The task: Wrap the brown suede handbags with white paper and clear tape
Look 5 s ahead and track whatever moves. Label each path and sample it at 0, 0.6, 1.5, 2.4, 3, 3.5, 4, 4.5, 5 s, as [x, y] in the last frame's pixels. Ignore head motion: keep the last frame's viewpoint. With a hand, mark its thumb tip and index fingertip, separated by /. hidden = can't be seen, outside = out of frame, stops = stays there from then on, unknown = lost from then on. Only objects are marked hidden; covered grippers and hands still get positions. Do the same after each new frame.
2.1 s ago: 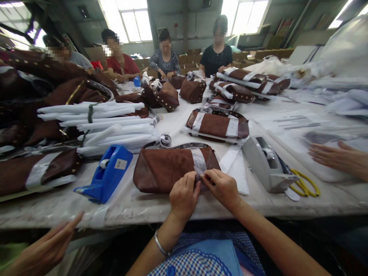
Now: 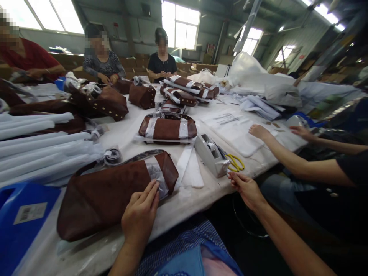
brown suede handbag: [117, 193] [114, 195] [117, 193] [118, 190] [136, 183] [136, 179] [134, 177] [122, 169] [120, 165]
translucent white wrapping strip: [156, 176] [156, 176] [159, 188] [151, 170] [160, 168] [157, 165] [154, 161] [143, 144] [138, 139]
left hand: [157, 194]/[158, 181] [156, 192]/[152, 176] [154, 192]/[145, 175] [154, 196]/[156, 185] [109, 228]/[116, 212] [98, 231]/[113, 208] [101, 238]/[111, 214] [96, 212]/[91, 197] [98, 207]/[86, 194]
right hand: [231, 175]/[229, 174] [242, 175]/[232, 175] [155, 179]/[157, 176] [155, 180]/[146, 169] [170, 184]/[166, 180] [146, 205]/[146, 204] [121, 205]/[119, 198] [139, 197]/[135, 189] [178, 166]/[175, 167]

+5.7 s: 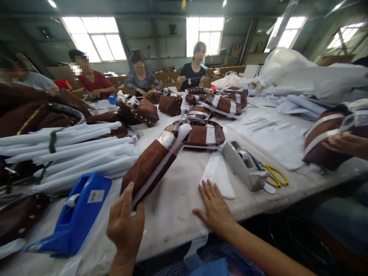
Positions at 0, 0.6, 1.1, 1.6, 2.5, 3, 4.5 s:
brown suede handbag: [154, 165] [153, 165] [153, 163] [169, 147] [181, 180] [178, 179] [178, 179]
translucent white wrapping strip: [167, 140] [166, 139] [165, 138] [185, 127] [208, 170] stops
translucent white wrapping strip: [201, 219] [194, 228] [186, 201] [174, 210] [151, 160] [149, 163] [166, 160]
left hand: [140, 196]/[130, 185] [138, 197]/[128, 186] [136, 196]/[125, 185] [146, 185]/[145, 176] [169, 210]/[175, 203] stops
right hand: [194, 207]/[198, 184] [198, 211]/[199, 192] [183, 213]/[180, 192] [156, 193]/[154, 179] [164, 159]/[158, 165] [160, 165]/[158, 166] [157, 161]/[157, 159]

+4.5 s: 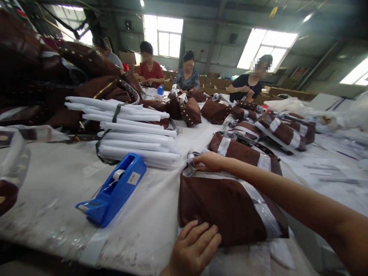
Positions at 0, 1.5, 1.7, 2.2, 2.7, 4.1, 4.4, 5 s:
brown suede handbag: [230, 209] [245, 212] [244, 212] [240, 211] [242, 212] [239, 213] stops
translucent white wrapping strip: [213, 176] [214, 206] [214, 207] [214, 210] [215, 209] [212, 210] stops
left hand: [214, 244]/[221, 237] [210, 248]/[210, 234] [210, 246]/[212, 232] [207, 243]/[220, 234] [210, 245]/[223, 235] [203, 255]/[219, 247] [204, 258]/[219, 250] [215, 266]/[217, 238]
right hand: [198, 170]/[197, 167] [224, 249]/[213, 241] [223, 250]/[212, 245] outside outside [232, 262]/[221, 255] [233, 260]/[222, 253] [227, 249]/[220, 246]

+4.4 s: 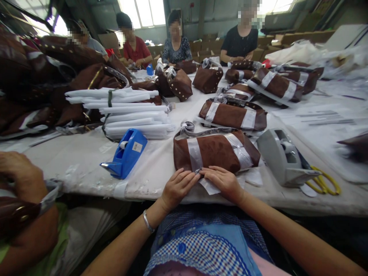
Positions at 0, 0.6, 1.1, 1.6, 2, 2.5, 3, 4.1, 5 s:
left hand: [191, 183]/[200, 176] [198, 185]/[197, 168] [195, 177]/[190, 161] [194, 181]/[193, 166] [195, 176]/[192, 162] [194, 174]/[191, 158] [196, 174]/[199, 166] [195, 174]/[198, 161] [195, 172]/[191, 155]
right hand: [209, 179]/[201, 177] [206, 175]/[202, 174] [202, 173]/[203, 172] [206, 178]/[204, 177] [202, 173]/[202, 173] [200, 166]/[202, 157] [206, 158]/[208, 148] [355, 178]/[342, 177] [317, 196]/[298, 190]

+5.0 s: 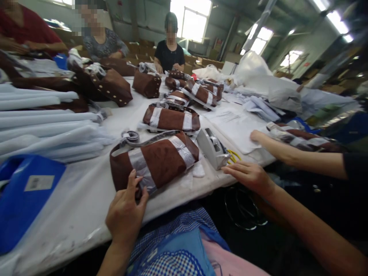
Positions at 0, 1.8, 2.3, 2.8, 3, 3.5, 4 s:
brown suede handbag: [155, 163] [164, 159] [159, 156] [139, 161] [114, 153] [114, 160] [109, 159]
translucent white wrapping strip: [182, 151] [182, 151] [182, 145] [163, 131] [138, 119] [127, 133] [119, 137]
translucent white wrapping strip: [141, 169] [143, 170] [144, 163] [128, 175] [106, 173] [101, 194] [95, 213]
left hand: [144, 187]/[135, 170] [120, 183]/[104, 174] unknown
right hand: [231, 172]/[223, 172] [176, 193]/[168, 185] [147, 148]/[142, 127] [144, 177]/[135, 167] [121, 165]/[118, 160] [118, 179]/[116, 170] [118, 186]/[108, 176]

